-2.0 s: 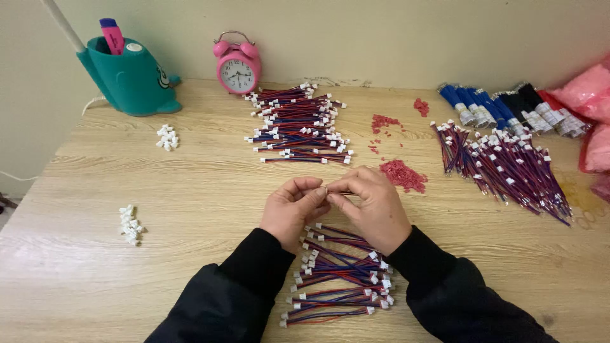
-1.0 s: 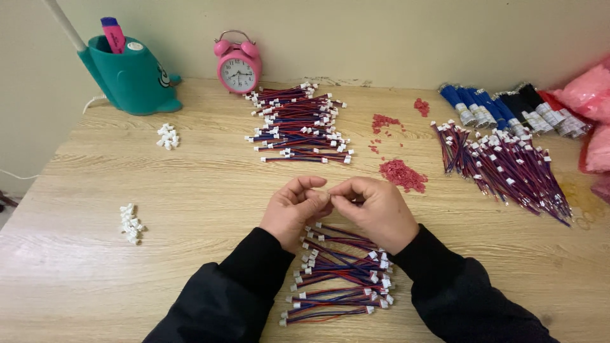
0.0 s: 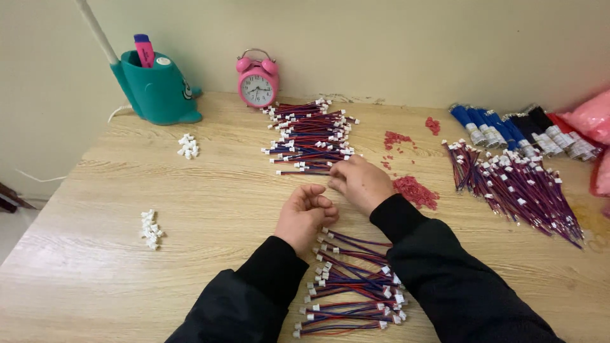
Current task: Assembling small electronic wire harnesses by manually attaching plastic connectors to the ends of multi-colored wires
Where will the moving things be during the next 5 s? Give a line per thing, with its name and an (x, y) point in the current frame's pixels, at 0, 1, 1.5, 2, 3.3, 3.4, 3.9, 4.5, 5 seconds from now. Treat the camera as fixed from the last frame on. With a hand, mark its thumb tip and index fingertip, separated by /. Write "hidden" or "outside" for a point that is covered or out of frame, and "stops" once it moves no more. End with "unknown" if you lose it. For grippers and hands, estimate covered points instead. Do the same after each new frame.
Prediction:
red and blue wire harness with white connectors: (308, 172) (356, 201) (366, 209) (367, 209) (367, 198) stops
left hand: (325, 215)/(323, 192) (322, 192)/(314, 183) (327, 196)/(327, 189) (323, 191)/(333, 189) (325, 194)/(328, 191) (325, 195)/(329, 191) (323, 194)/(326, 190) (325, 196)/(326, 190) (328, 198)/(323, 185)
right hand: (328, 184)/(331, 174) (382, 227)/(385, 221) (396, 231)/(395, 223) (400, 228)/(399, 220) (409, 215)/(403, 206) (404, 218)/(400, 211) (395, 213)/(397, 213) (344, 208)/(341, 193) (344, 202)/(340, 195)

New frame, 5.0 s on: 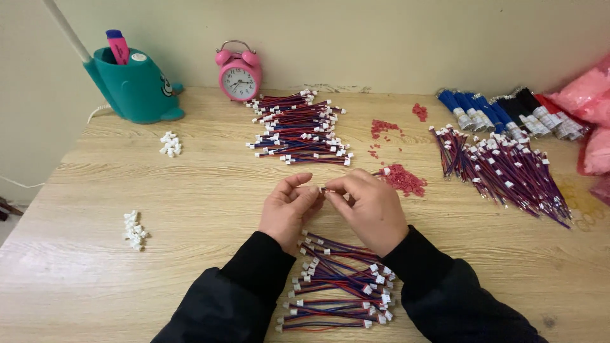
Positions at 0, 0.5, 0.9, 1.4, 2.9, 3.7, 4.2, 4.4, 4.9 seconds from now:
red and blue wire harness with white connectors: (348, 191) (352, 195) (349, 198) (351, 199) (355, 200) (357, 201) (356, 200) (356, 200) (351, 198)
left hand: (315, 190)/(309, 177) (320, 195)/(314, 178) (319, 194)/(312, 179) (320, 194)/(313, 179) (325, 198)/(320, 178) (320, 194)/(314, 179) stops
right hand: (329, 193)/(324, 186) (324, 197)/(326, 189) (325, 197)/(324, 195) (328, 199)/(326, 192) (329, 199)/(329, 195) (355, 178)/(352, 172) (349, 184)/(349, 174) (346, 185)/(348, 169) (342, 188)/(340, 174)

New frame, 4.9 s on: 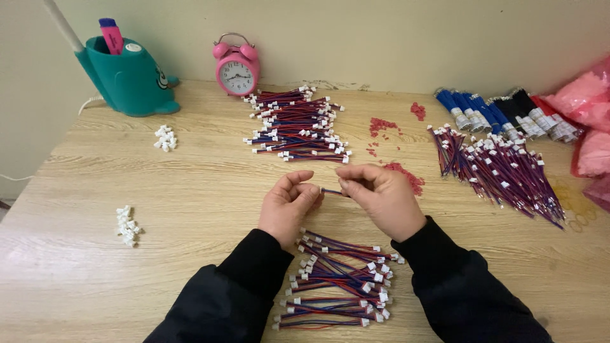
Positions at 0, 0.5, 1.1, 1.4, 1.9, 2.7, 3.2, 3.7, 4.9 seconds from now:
right hand: (340, 184)/(338, 170) (334, 190)/(330, 179) (327, 196)/(323, 184) (328, 197)/(324, 188) (324, 196)/(323, 191) (334, 193)/(326, 185) (332, 199)/(326, 192) (330, 196)/(323, 187) (330, 196)/(323, 192)

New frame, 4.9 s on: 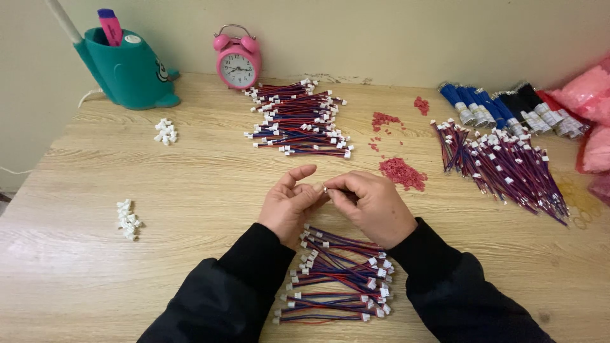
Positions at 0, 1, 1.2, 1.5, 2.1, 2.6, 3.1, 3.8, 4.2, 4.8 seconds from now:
red and blue wire harness with white connectors: (351, 195) (351, 195) (352, 197) (352, 197) (348, 196) (348, 195) (354, 198) (354, 198) (355, 208) (355, 203)
left hand: (318, 188)/(311, 171) (320, 187)/(311, 169) (320, 188)/(312, 171) (321, 188)/(312, 170) (321, 185)/(311, 167) (319, 185)/(311, 170) (323, 190)/(315, 171) (321, 187)/(314, 169) (320, 185)/(326, 179) (322, 185)/(327, 180)
right hand: (332, 191)/(325, 187) (333, 193)/(326, 183) (333, 194)/(324, 185) (333, 195)/(324, 189) (335, 189)/(324, 183) (334, 188)/(324, 180) (335, 199)/(331, 186) (332, 196)/(335, 180) (344, 169)/(342, 163) (326, 155)/(329, 157)

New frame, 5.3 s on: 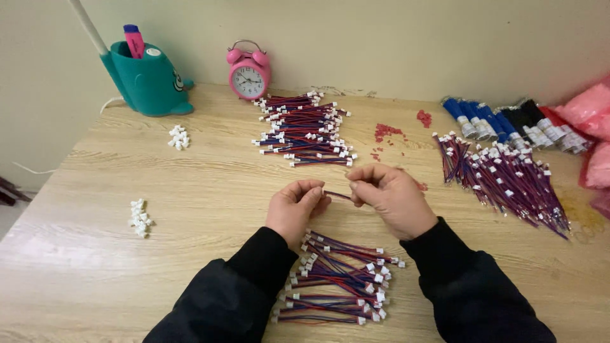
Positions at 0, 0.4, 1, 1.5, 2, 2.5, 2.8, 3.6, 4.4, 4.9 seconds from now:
red and blue wire harness with white connectors: (349, 197) (356, 195) (355, 199) (355, 199) (357, 199) (355, 198) (343, 227) stops
red and blue wire harness with white connectors: (321, 161) (321, 161) (321, 161) (321, 161) (321, 161) (321, 161) (318, 161) (348, 179) (345, 172) (347, 171)
right hand: (351, 188)/(350, 177) (337, 195)/(335, 187) (330, 194)/(330, 187) (331, 193)/(330, 189) (339, 195)/(334, 187) (338, 197)/(335, 195) (340, 163)/(339, 157) (386, 170)/(383, 171) (397, 192)/(385, 185) (377, 186)/(382, 188)

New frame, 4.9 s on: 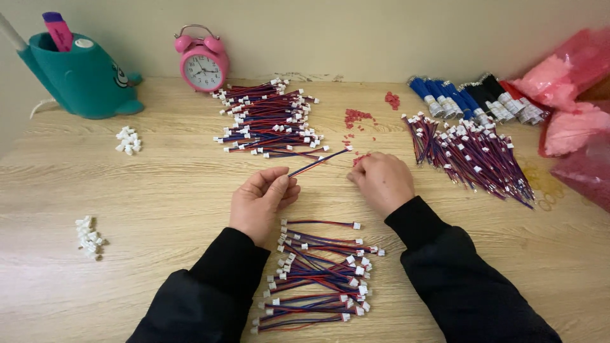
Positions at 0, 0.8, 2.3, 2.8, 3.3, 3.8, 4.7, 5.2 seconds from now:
red and blue wire harness with white connectors: (318, 162) (312, 170) (323, 187) (326, 187) (328, 191) (324, 205) (319, 215) (319, 215)
red and blue wire harness with white connectors: (294, 153) (294, 153) (294, 153) (294, 153) (294, 153) (292, 154) (312, 169) (313, 164)
left hand: (285, 179)/(285, 171) (289, 180)/(285, 169) (296, 186)/(286, 168) (297, 185)/(287, 167) (299, 188)/(291, 169) (291, 194)/(289, 168) (283, 179)/(284, 171) (282, 181)/(283, 171)
right hand: (350, 174)/(356, 175) (338, 170)/(334, 160) (298, 188)/(297, 187) (308, 188)/(301, 182) (306, 191)/(301, 185) (309, 162)/(315, 156) (386, 165)/(375, 160) (364, 183)/(353, 175)

